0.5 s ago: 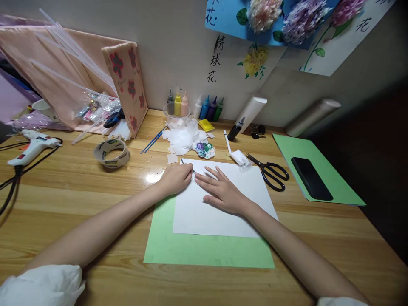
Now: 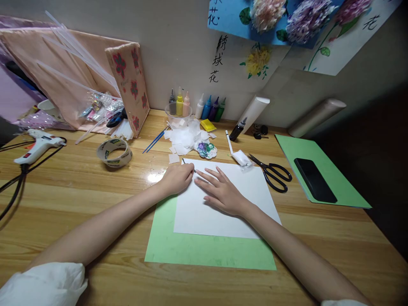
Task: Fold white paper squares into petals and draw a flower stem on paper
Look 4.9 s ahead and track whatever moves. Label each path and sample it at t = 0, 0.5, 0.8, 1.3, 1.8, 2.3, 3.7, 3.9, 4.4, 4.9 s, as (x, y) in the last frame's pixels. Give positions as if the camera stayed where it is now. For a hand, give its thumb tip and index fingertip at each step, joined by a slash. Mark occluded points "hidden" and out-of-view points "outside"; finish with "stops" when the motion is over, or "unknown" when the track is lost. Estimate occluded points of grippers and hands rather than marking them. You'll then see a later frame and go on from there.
right hand: (203, 197)/(193, 179) (207, 196)/(198, 183) (210, 194)/(200, 184) (214, 187)/(204, 182) (211, 186)/(203, 172) (204, 188)/(199, 171) (200, 195)/(192, 177) (201, 196)/(193, 180) (205, 197)/(197, 182) (210, 191)/(202, 181)

